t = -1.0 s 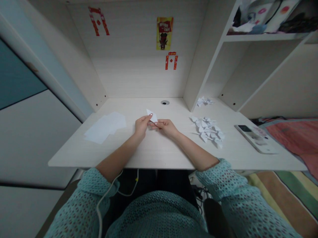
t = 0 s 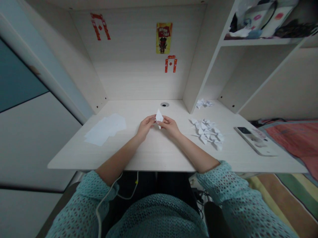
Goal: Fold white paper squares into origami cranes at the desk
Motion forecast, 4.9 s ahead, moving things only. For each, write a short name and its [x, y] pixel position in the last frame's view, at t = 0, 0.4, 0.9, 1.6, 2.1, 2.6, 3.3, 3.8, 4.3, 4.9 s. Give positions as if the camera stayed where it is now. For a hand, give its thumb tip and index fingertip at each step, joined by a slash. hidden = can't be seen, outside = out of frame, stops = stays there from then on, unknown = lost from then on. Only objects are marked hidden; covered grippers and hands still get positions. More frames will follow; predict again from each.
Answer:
right hand: [157, 123]/[157, 118] [157, 124]/[158, 120] [157, 124]/[159, 117] [162, 120]/[160, 117] [159, 121]/[157, 119] [157, 124]/[159, 118] [160, 121]/[160, 124] [162, 119]/[160, 115] stops

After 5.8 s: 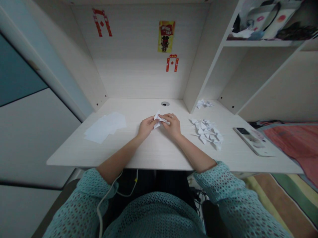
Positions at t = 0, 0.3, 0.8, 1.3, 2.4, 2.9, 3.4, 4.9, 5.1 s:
left hand: [160, 120]/[161, 117] [161, 122]/[160, 115] [159, 123]/[157, 115] [157, 120]/[156, 115] [157, 122]/[153, 111] [156, 120]/[157, 117] [157, 123]/[158, 118] [160, 126]/[160, 120] [158, 125]/[158, 121]
right hand: [162, 121]/[159, 115] [162, 121]/[158, 115] [164, 121]/[160, 114] [162, 121]/[160, 114] [160, 121]/[157, 117] [160, 119]/[158, 114] [157, 122]/[158, 114] [161, 122]/[157, 117] [159, 124]/[153, 120]

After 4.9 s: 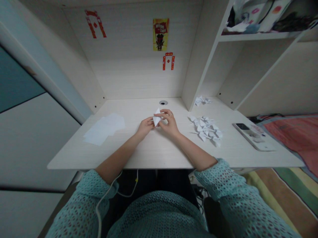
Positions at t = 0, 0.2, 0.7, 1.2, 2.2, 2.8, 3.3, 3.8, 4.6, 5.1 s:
left hand: [159, 125]/[158, 119] [157, 125]/[157, 120] [158, 126]/[159, 120] [157, 127]/[158, 121] [159, 125]/[158, 118] [158, 125]/[158, 119] [157, 120]/[156, 119] stops

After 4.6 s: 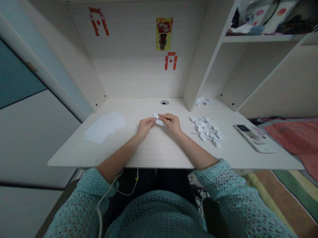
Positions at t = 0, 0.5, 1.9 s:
right hand: [160, 118]/[159, 116] [159, 118]/[159, 116] [154, 124]/[156, 128]

